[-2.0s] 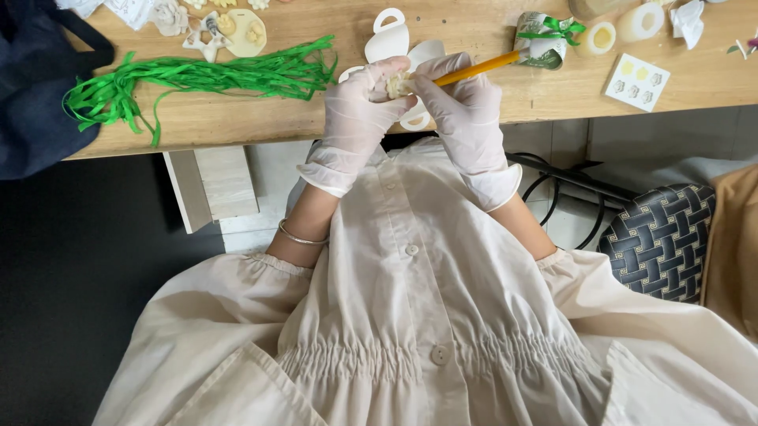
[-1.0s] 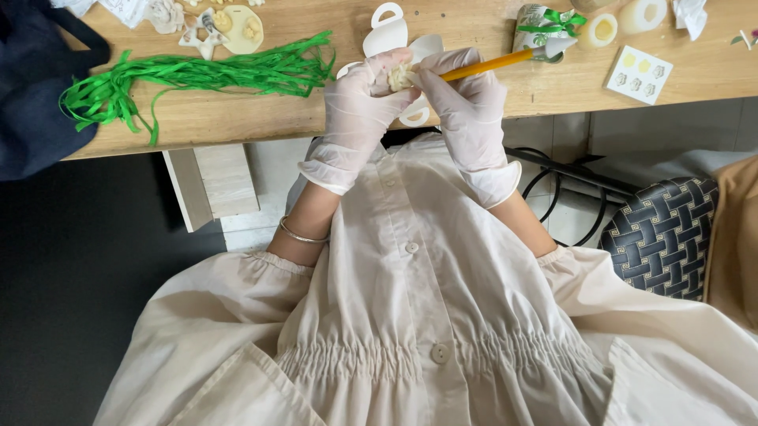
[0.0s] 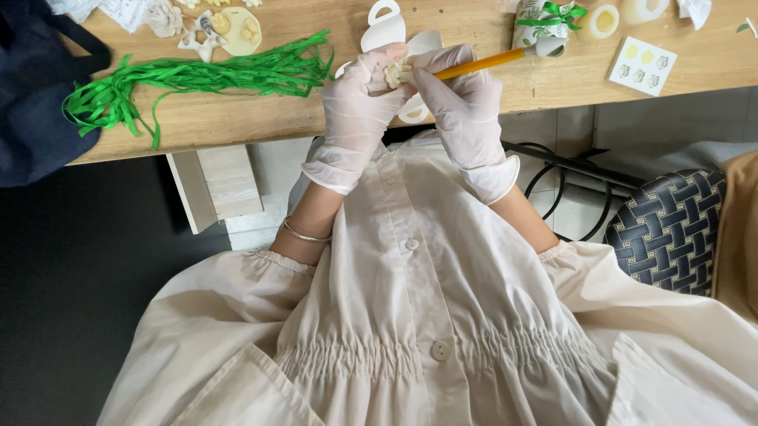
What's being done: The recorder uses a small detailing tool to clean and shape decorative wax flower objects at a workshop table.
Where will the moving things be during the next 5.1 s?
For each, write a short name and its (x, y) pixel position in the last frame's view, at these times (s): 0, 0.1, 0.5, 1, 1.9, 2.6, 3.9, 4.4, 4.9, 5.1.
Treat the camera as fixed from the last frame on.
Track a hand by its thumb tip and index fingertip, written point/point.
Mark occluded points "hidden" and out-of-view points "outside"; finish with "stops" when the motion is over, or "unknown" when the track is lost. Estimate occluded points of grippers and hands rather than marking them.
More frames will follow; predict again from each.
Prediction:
yellow-handled detailing tool: (480, 64) (481, 63) (515, 54) (489, 73) (493, 70) (486, 80) (484, 80) (520, 63) (515, 68) (508, 74)
left hand: (416, 84)/(401, 47) (414, 85)/(401, 49) (413, 82)/(404, 33) (416, 81)/(401, 41) (417, 80)/(404, 39) (417, 81)/(403, 48) (413, 84)/(399, 48) (421, 86)/(414, 37) stops
right hand: (421, 76)/(421, 72) (421, 75)/(426, 74) (442, 62)/(450, 58) (423, 74)/(428, 70) (425, 75)/(432, 70) (422, 78)/(425, 74) (422, 78)/(423, 69) (445, 64)/(452, 60) (440, 70)/(446, 62) (434, 81)/(442, 76)

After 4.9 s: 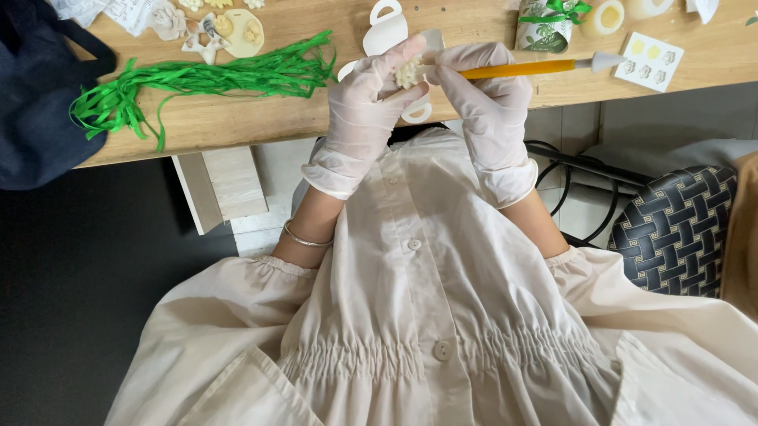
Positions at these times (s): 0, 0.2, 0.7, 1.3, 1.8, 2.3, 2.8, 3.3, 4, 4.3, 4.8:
yellow-handled detailing tool: (518, 69) (510, 75) (505, 82) (498, 81) (490, 94) (487, 95) (487, 92) (501, 84) (503, 83) (503, 81) (516, 76)
right hand: (442, 72)/(448, 63) (437, 82)/(444, 77) (437, 85)/(443, 80) (438, 87)/(444, 80) (438, 98)/(439, 82) (436, 95)/(440, 85) (438, 96)/(441, 88) (439, 84)/(442, 80) (441, 78)/(446, 81) (441, 78)/(444, 79) (444, 73)/(458, 78)

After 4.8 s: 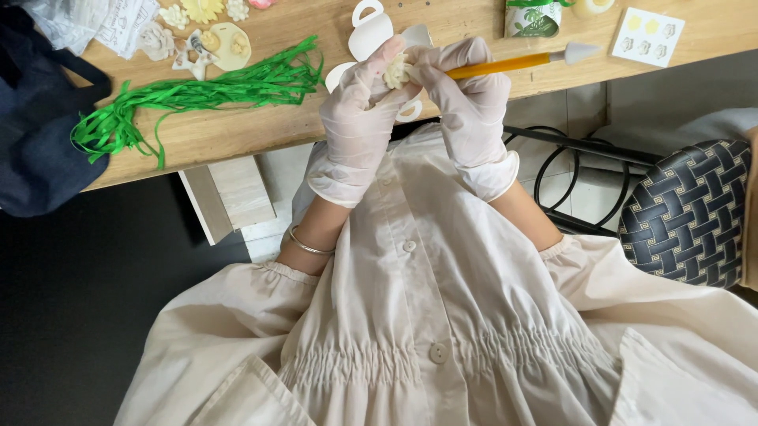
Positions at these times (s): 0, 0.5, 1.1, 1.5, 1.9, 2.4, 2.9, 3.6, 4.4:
cream wax flower: (397, 71) (397, 69) hidden hidden hidden (382, 53) stops
yellow-handled detailing tool: (497, 66) (494, 68) (497, 38) (513, 42) (511, 33) (475, 74) (472, 69) (469, 66) (503, 55)
left hand: (414, 87)/(393, 40) (413, 86)/(394, 39) (383, 65)/(382, 48) (378, 76)/(373, 63) (383, 89)/(370, 65) (399, 73)/(385, 28) stops
right hand: (423, 69)/(438, 74) (426, 69)/(432, 73) (441, 51)/(445, 51) (457, 49)/(458, 51) (453, 44)/(458, 47) (418, 74)/(418, 60) (415, 69)/(414, 58) (416, 69)/(414, 55) (441, 48)/(441, 30)

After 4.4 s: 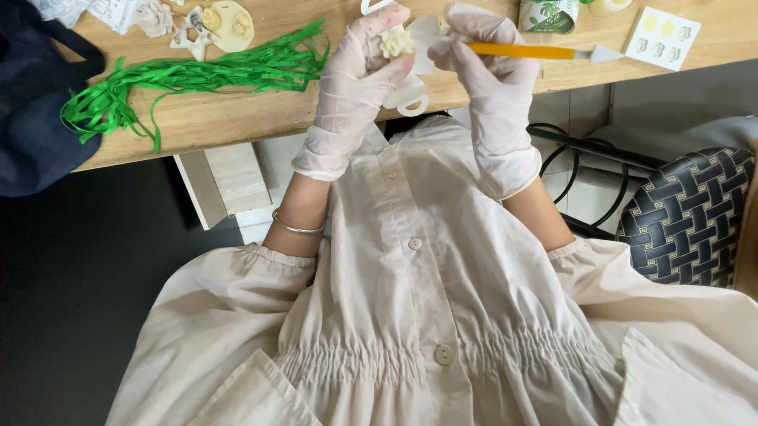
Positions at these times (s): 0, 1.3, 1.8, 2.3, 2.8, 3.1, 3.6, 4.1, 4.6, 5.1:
cream wax flower: (396, 41) (404, 46) (407, 49) (406, 55) (411, 51) (411, 50) (411, 51) (410, 52) (412, 49) (419, 47)
yellow-handled detailing tool: (520, 51) (498, 85) (488, 87) (480, 93) (493, 85) (490, 89) (493, 87) (499, 83) (473, 107) (478, 110)
left hand: (410, 63)/(397, 11) (409, 64)/(407, 20) (415, 71)/(414, 20) (415, 73)/(414, 25) (420, 71)/(416, 24) (415, 74)/(412, 23) (418, 73)/(411, 26) (418, 75)/(410, 29) (420, 69)/(409, 24) (423, 67)/(410, 23)
right hand: (457, 40)/(457, 22) (437, 67)/(440, 64) (430, 67)/(444, 62) (425, 68)/(441, 70) (434, 64)/(448, 68) (432, 65)/(451, 71) (433, 72)/(454, 74) (436, 66)/(445, 64) (425, 67)/(437, 72) (430, 62)/(444, 68)

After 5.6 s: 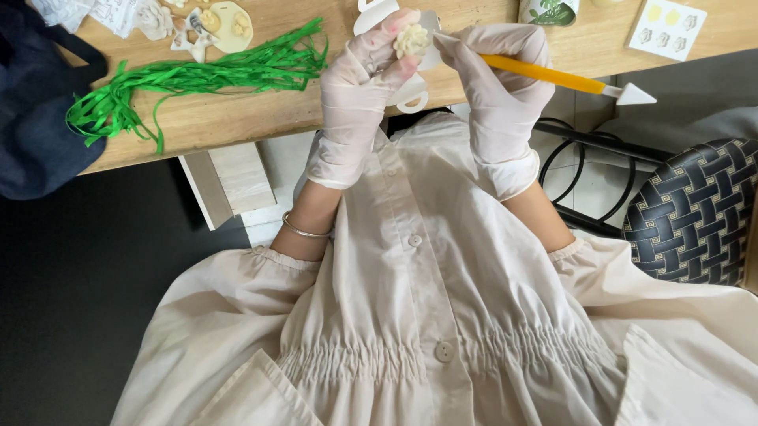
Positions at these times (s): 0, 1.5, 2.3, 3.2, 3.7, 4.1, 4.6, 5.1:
cream wax flower: (412, 40) (381, 46) (391, 47) (393, 51) stops
yellow-handled detailing tool: (539, 72) (481, 104) (452, 125) (452, 125) (473, 117) (453, 129) (474, 117) (446, 133)
left hand: (412, 60)/(401, 15) (363, 57)/(380, 17) (380, 66)/(377, 34) (380, 64)/(385, 43) (383, 64)/(390, 34) (389, 69)/(388, 43) (384, 61)/(398, 31) (386, 66)/(388, 59)
right hand: (459, 46)/(477, 49) (408, 81)/(419, 72) (418, 83)/(407, 78) (417, 88)/(413, 88) (413, 83)/(423, 84) (419, 90)/(412, 90) (418, 82)/(426, 83) (422, 95)/(411, 95)

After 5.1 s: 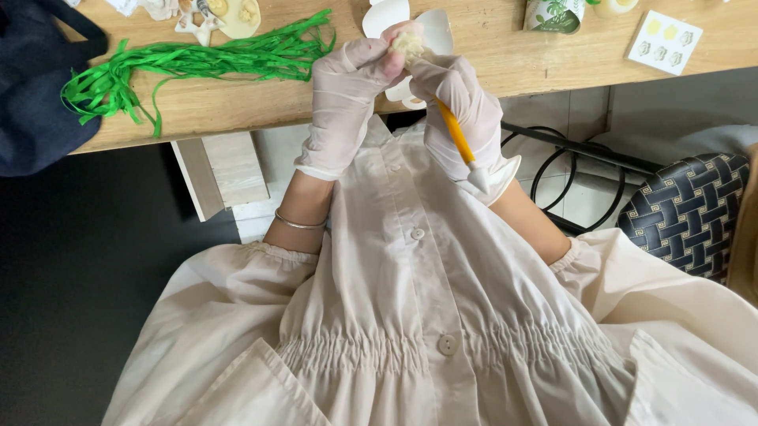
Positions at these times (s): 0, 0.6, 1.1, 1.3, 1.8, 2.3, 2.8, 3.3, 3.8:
cream wax flower: (407, 46) (409, 44) (413, 37) (412, 35) (397, 46) (395, 36) (392, 22) (392, 21) (396, 16)
yellow-handled detailing tool: (454, 128) (458, 134) (457, 130) (457, 122) (508, 30) (519, 37) (533, 34) (497, 41) (497, 43)
left hand: (395, 59)/(397, 52) (398, 57)/(399, 39) (405, 57)/(407, 41) (404, 53)/(402, 42) (392, 59)/(392, 35) (388, 65)/(388, 51) (376, 38)/outside (387, 47)/(371, 15) (385, 39)/(375, 22)
right hand: (431, 89)/(421, 88) (432, 85)/(424, 78) (440, 85)/(429, 68) (439, 81)/(431, 67) (457, 34)/(459, 35) (467, 37)/(470, 37) (469, 31)/(464, 25) (424, 47)/(424, 31) (427, 45)/(428, 32)

